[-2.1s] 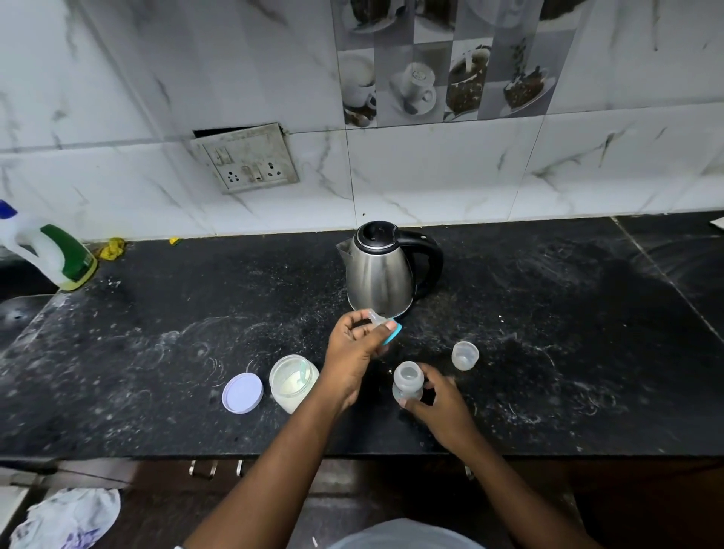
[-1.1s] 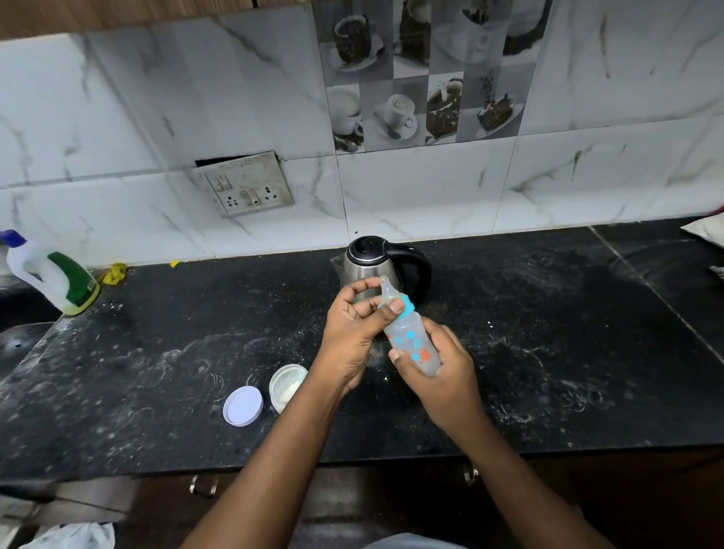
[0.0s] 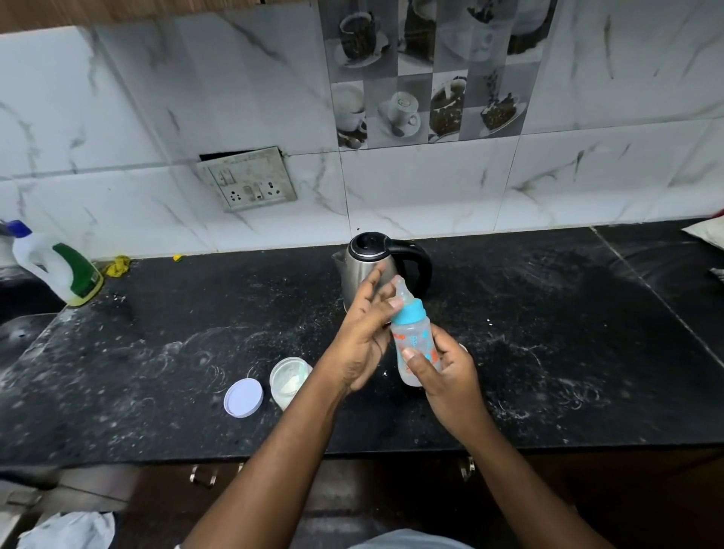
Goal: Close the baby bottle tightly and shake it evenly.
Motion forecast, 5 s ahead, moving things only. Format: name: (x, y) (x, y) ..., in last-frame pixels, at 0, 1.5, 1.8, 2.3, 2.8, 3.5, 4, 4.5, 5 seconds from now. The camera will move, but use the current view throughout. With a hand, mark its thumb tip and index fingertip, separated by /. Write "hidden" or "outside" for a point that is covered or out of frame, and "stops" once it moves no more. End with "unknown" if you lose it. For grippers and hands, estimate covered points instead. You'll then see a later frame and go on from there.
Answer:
clear patterned baby bottle: (415, 349) (422, 349) (426, 355) (421, 348) (419, 357) (425, 345) (423, 351) (401, 352) (397, 350)
bottle nipple with blue screw ring: (407, 308) (409, 308) (414, 311) (405, 308) (402, 311) (406, 308) (411, 312) (394, 324) (398, 319)
clear plastic bottle cap: (463, 350) (463, 350) (463, 350) (463, 350) (463, 350) (463, 350) (463, 350) (454, 354) (443, 306)
left hand: (402, 310)/(388, 270) (414, 316)/(424, 302) (426, 313)/(435, 306) (433, 312)/(435, 310) (436, 317)/(431, 314) (444, 317)/(431, 312) (445, 330)/(435, 317) (429, 343)/(404, 328) (425, 346)/(400, 321)
right hand: (407, 344)/(403, 324) (411, 348)/(403, 328) (422, 346)/(401, 345) (412, 347)/(404, 331) (419, 335)/(398, 346) (439, 332)/(414, 335) (420, 339)/(399, 339) (441, 361)/(456, 331) (438, 322)/(440, 286)

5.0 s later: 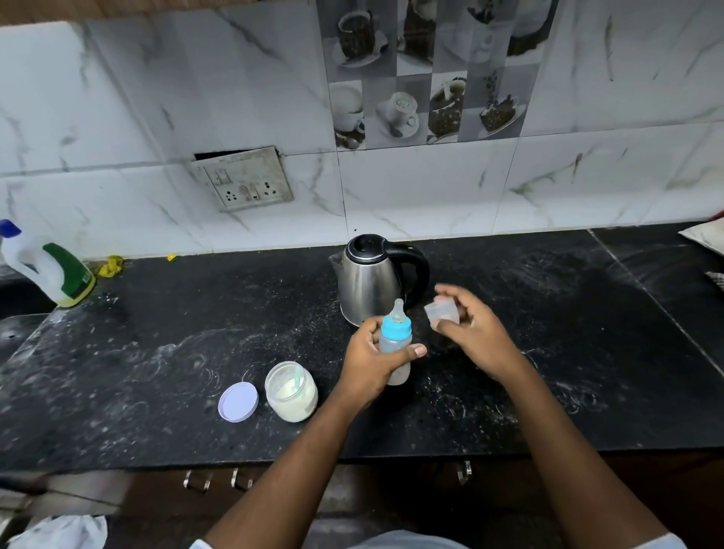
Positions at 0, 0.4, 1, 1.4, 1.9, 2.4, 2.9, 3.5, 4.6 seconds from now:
clear patterned baby bottle: (395, 355) (394, 356) (401, 361) (405, 362) (408, 353) (416, 357) (408, 367) (428, 323) (433, 334)
bottle nipple with blue screw ring: (396, 324) (399, 326) (412, 337) (413, 333) (418, 323) (428, 326) (413, 332) (456, 295) (462, 303)
clear plastic bottle cap: (441, 311) (429, 311) (418, 327) (417, 321) (419, 312) (431, 313) (412, 317) (465, 286) (471, 293)
left hand: (423, 352)/(398, 326) (419, 351)/(404, 322) (428, 365)/(419, 337) (433, 364)/(411, 307) (421, 393)/(380, 339) (401, 429)/(370, 382) (397, 427)/(363, 397) (397, 427)/(365, 386) (398, 428)/(366, 387)
right hand: (436, 327)/(438, 290) (429, 325)/(412, 292) (426, 342)/(400, 311) (417, 336)/(400, 306) (416, 337)/(423, 293) (420, 346)/(440, 297) (409, 354)/(421, 297) (433, 320)/(463, 274) (445, 325)/(475, 280)

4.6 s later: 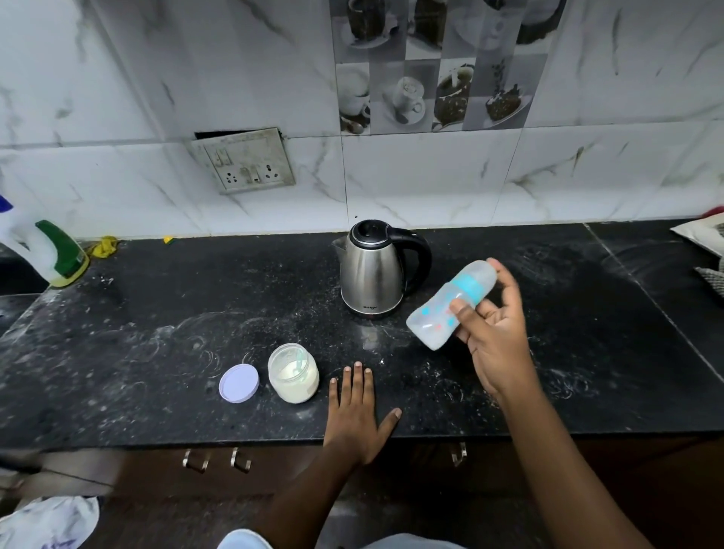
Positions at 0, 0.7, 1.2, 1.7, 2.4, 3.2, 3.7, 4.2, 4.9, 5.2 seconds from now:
clear patterned baby bottle: (439, 317) (428, 327) (450, 315) (419, 340) (448, 314) (447, 313) (419, 343) (410, 343) (406, 343) (428, 313)
bottle nipple with blue screw ring: (469, 288) (457, 296) (483, 290) (443, 308) (482, 290) (480, 288) (442, 305) (432, 306) (426, 307) (458, 285)
clear plastic bottle cap: (480, 276) (467, 285) (495, 281) (451, 295) (496, 283) (493, 279) (450, 292) (440, 292) (433, 292) (471, 274)
right hand: (452, 308)/(481, 265) (443, 315)/(473, 272) (466, 307)/(502, 269) (432, 325)/(458, 280) (466, 303)/(500, 275) (463, 303)/(495, 269) (433, 324)/(456, 275) (420, 328)/(444, 278) (418, 323)/(440, 277) (444, 297)/(476, 262)

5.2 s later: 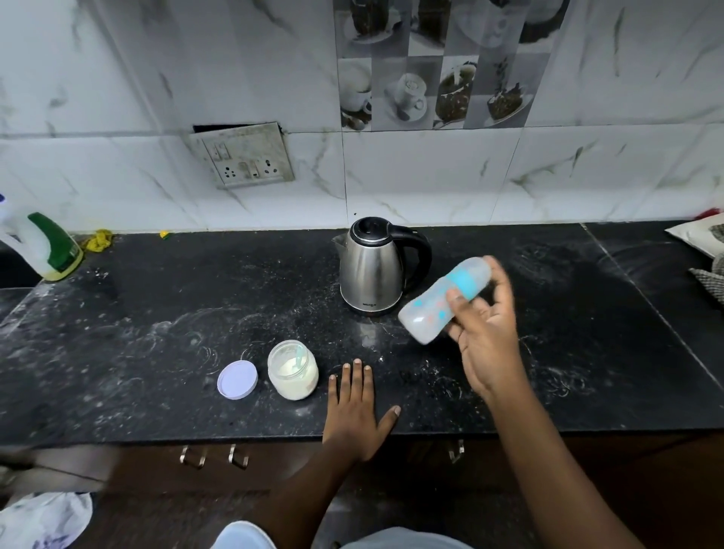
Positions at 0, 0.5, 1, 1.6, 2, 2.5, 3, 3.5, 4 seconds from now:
clear patterned baby bottle: (431, 311) (408, 335) (423, 314) (405, 341) (407, 335) (435, 304) (420, 337) (425, 317) (416, 320)
bottle nipple with blue screw ring: (462, 283) (430, 297) (451, 282) (424, 302) (429, 297) (469, 275) (437, 299) (450, 283) (441, 285)
clear plastic bottle cap: (474, 273) (437, 283) (462, 270) (431, 287) (438, 282) (480, 264) (442, 284) (459, 271) (450, 271)
right hand: (448, 295)/(479, 260) (421, 317)/(444, 267) (439, 300)/(466, 259) (416, 320)/(437, 270) (421, 316)/(443, 269) (453, 289)/(483, 255) (429, 315)/(445, 268) (439, 299)/(461, 261) (428, 299)/(451, 260)

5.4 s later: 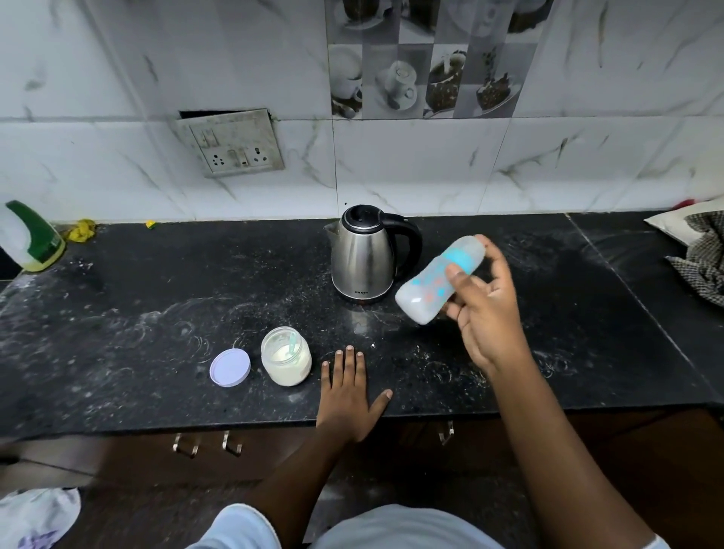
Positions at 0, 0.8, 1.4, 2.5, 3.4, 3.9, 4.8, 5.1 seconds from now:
clear patterned baby bottle: (428, 292) (405, 319) (422, 307) (427, 292) (426, 293) (421, 302) (426, 306) (415, 316)
bottle nipple with blue screw ring: (457, 261) (421, 281) (446, 276) (457, 264) (458, 266) (450, 271) (452, 274) (437, 282)
clear plastic bottle cap: (468, 250) (427, 267) (454, 266) (468, 254) (469, 257) (461, 261) (462, 263) (446, 269)
right hand: (446, 273)/(470, 241) (418, 290)/(431, 252) (437, 280)/(457, 255) (446, 273)/(467, 245) (444, 276)/(466, 247) (441, 281)/(463, 250) (444, 281)/(466, 252) (434, 287)/(454, 255)

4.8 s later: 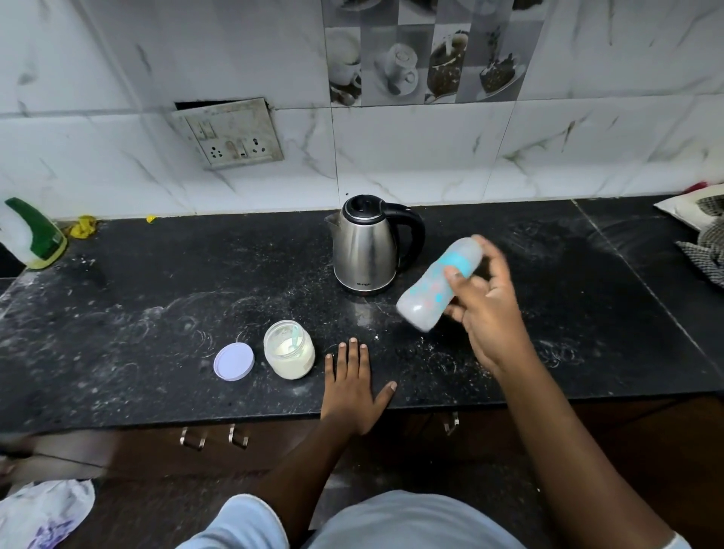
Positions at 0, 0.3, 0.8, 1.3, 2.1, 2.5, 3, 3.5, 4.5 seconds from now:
clear patterned baby bottle: (429, 298) (418, 308) (426, 297) (433, 283) (433, 286) (419, 308) (417, 314) (422, 302) (416, 321)
bottle nipple with blue screw ring: (456, 264) (440, 272) (454, 265) (466, 255) (467, 259) (440, 270) (433, 274) (445, 264) (428, 304)
clear plastic bottle cap: (466, 252) (449, 259) (464, 253) (478, 246) (479, 249) (448, 255) (439, 259) (454, 251) (433, 293)
right hand: (448, 272)/(470, 241) (437, 278)/(458, 245) (445, 273)/(467, 242) (451, 265)/(474, 238) (453, 267)/(476, 239) (438, 278)/(455, 241) (433, 279)/(449, 242) (440, 273)/(459, 239) (414, 319)/(452, 268)

